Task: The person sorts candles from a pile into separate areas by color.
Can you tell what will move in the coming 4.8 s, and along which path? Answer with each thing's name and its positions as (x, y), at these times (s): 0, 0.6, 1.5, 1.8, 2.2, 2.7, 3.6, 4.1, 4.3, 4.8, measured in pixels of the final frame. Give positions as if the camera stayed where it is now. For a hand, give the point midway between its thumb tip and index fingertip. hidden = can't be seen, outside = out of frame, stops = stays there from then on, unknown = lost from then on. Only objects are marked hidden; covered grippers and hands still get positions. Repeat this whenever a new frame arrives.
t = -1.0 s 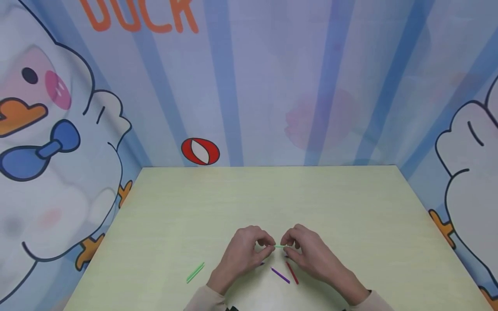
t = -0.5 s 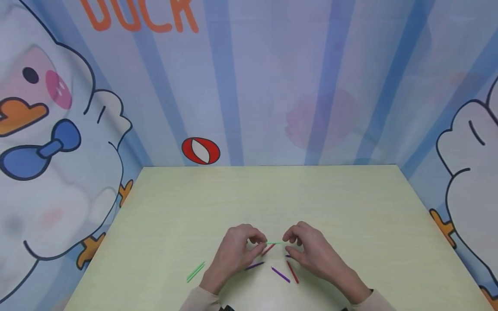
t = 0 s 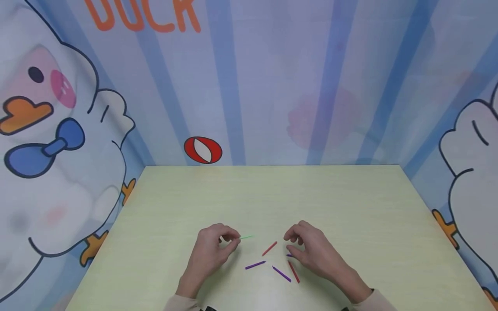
green candle: (245, 238) (214, 239) (194, 256) (193, 259) stops
left hand: (239, 234) (211, 236) (192, 252) (192, 253) (193, 253) (196, 249) (230, 231) (241, 230) stops
right hand: (284, 237) (284, 237) (285, 236) (285, 235) (285, 235) (287, 235) (284, 233) (275, 234) (272, 235) (271, 237)

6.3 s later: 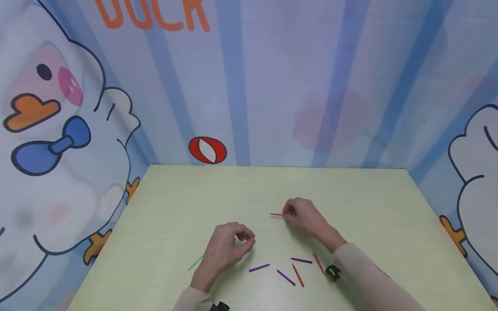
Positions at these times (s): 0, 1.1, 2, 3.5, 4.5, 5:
red candle: (298, 276) (298, 276) (298, 276) (301, 276) (300, 275) (282, 234)
left hand: (253, 234) (253, 234) (278, 246) (295, 265) (294, 264) (280, 229)
right hand: (282, 212) (282, 212) (300, 217) (318, 256) stops

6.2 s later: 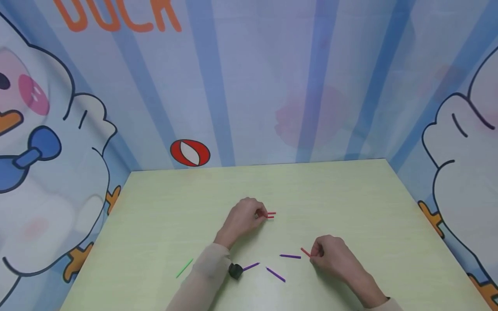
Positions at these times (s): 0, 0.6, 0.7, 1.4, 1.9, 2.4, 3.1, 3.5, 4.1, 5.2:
red candle: (308, 254) (308, 254) (309, 254) (308, 254) (308, 254) (308, 248) (300, 234) (288, 222) (267, 214) (264, 215)
left hand: (264, 213) (263, 214) (264, 214) (265, 213) (264, 214) (255, 223) (246, 246) (248, 258) stops
right hand: (309, 252) (308, 251) (308, 251) (309, 251) (309, 251) (307, 245) (299, 233) (288, 221) (270, 210) (264, 210)

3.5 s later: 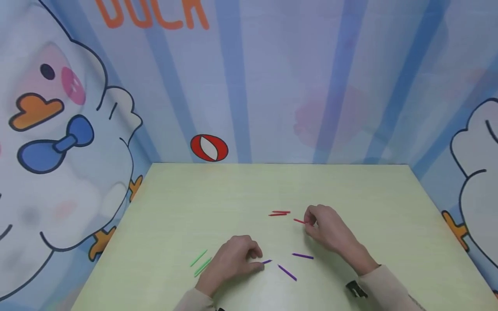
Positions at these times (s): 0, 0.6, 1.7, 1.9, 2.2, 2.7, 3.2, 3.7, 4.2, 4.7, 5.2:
red candle: (302, 222) (281, 212) stops
purple candle: (263, 263) (264, 264) (265, 265) (265, 265) (264, 265) (265, 265) (266, 263) (269, 246) (278, 238) (282, 240) (284, 241)
left hand: (260, 254) (260, 257) (259, 257) (259, 257) (259, 256) (259, 257) (259, 255) (264, 238) (272, 232) (274, 233) (277, 234)
right hand: (302, 221) (284, 208) (278, 208) (278, 208) (278, 209) (279, 208) (282, 210) (284, 229) (288, 234) (286, 238) (285, 238)

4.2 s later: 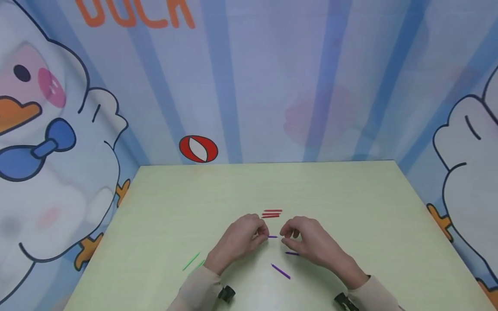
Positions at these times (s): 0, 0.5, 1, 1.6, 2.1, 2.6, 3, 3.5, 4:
purple candle: (270, 237) (274, 237) (276, 238) (278, 240) (280, 236) (331, 222) (357, 229) (349, 241) (347, 244)
left hand: (265, 230) (266, 231) (269, 232) (269, 233) (269, 231) (273, 251) (275, 261) stops
right hand: (280, 232) (278, 236) (277, 236) (279, 235) (286, 233) (331, 224) (356, 232) (348, 243) (344, 248)

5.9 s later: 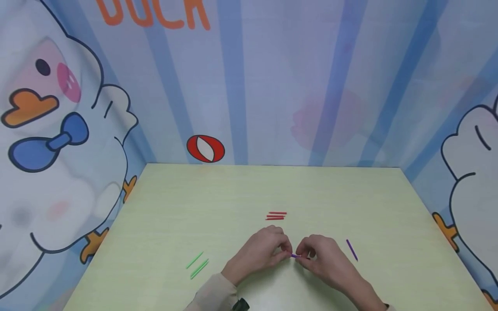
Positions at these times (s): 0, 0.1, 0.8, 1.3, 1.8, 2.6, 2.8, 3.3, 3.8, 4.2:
purple candle: (294, 256) (295, 256) (297, 255) (313, 249) (327, 238) (346, 242) (346, 245) stops
purple candle: (300, 257) (300, 257) (300, 257) (300, 257) (300, 257) (301, 269) stops
left hand: (285, 247) (285, 247) (288, 247) (287, 247) (291, 253) stops
right hand: (292, 251) (292, 252) (295, 252) (311, 246) (323, 237) (339, 240) (339, 243) stops

